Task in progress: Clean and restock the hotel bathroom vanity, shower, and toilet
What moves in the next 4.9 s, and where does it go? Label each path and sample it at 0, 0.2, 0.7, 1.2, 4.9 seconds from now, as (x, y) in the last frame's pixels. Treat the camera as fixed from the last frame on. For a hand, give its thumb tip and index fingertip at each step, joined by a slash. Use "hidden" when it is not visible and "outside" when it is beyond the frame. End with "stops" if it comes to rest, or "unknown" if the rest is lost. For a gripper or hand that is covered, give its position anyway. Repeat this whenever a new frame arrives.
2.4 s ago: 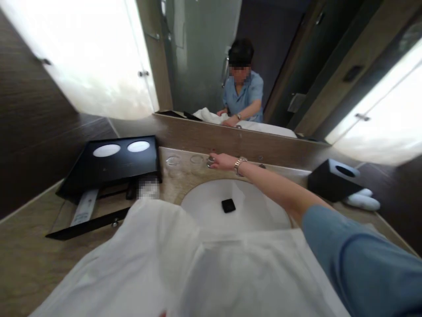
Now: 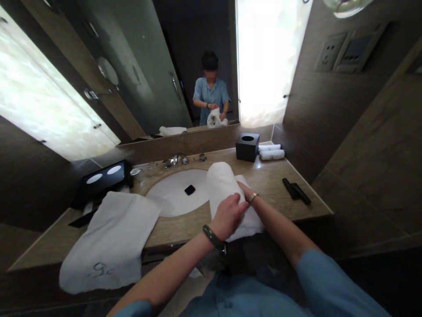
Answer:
white bath towel with logo: (229, 195) (228, 207) (215, 218) (217, 221) hidden
left hand: (237, 212)/(246, 205) (202, 210)/(201, 194) (179, 219)/(178, 211) (199, 220)/(197, 208) unknown
right hand: (225, 183)/(225, 189) (236, 177)/(234, 181) (228, 186)/(228, 183) (226, 185)/(225, 180) unknown

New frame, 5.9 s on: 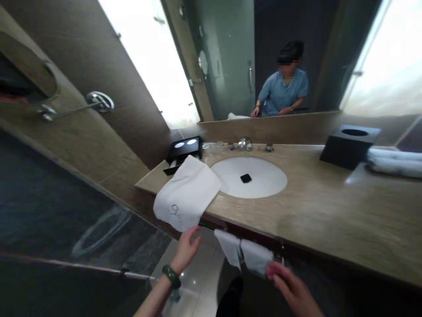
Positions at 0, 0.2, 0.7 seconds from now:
white bath towel with logo: (187, 193) (185, 193) (141, 187)
left hand: (199, 239)/(201, 232) (166, 202)/(166, 197) (159, 202)/(157, 192)
right hand: (269, 274)/(262, 266) (223, 192)/(226, 185) (154, 204)/(163, 186)

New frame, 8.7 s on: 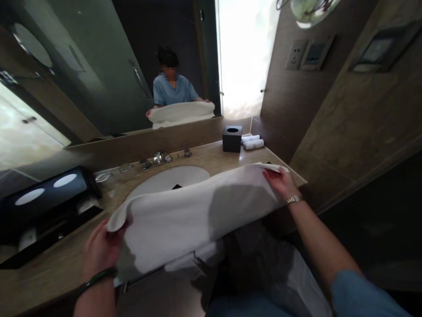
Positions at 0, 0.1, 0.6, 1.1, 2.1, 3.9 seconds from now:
white bath towel with logo: hidden (200, 211) (210, 215) (209, 209) (240, 182) (231, 184)

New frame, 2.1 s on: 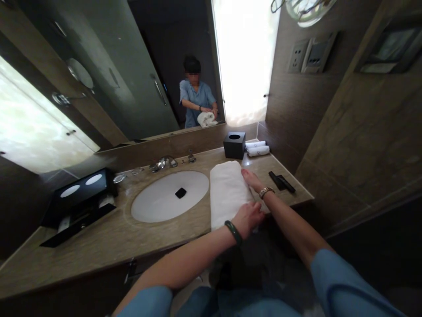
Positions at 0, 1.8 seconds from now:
left hand: (259, 216)/(259, 219) (198, 202)/(199, 200)

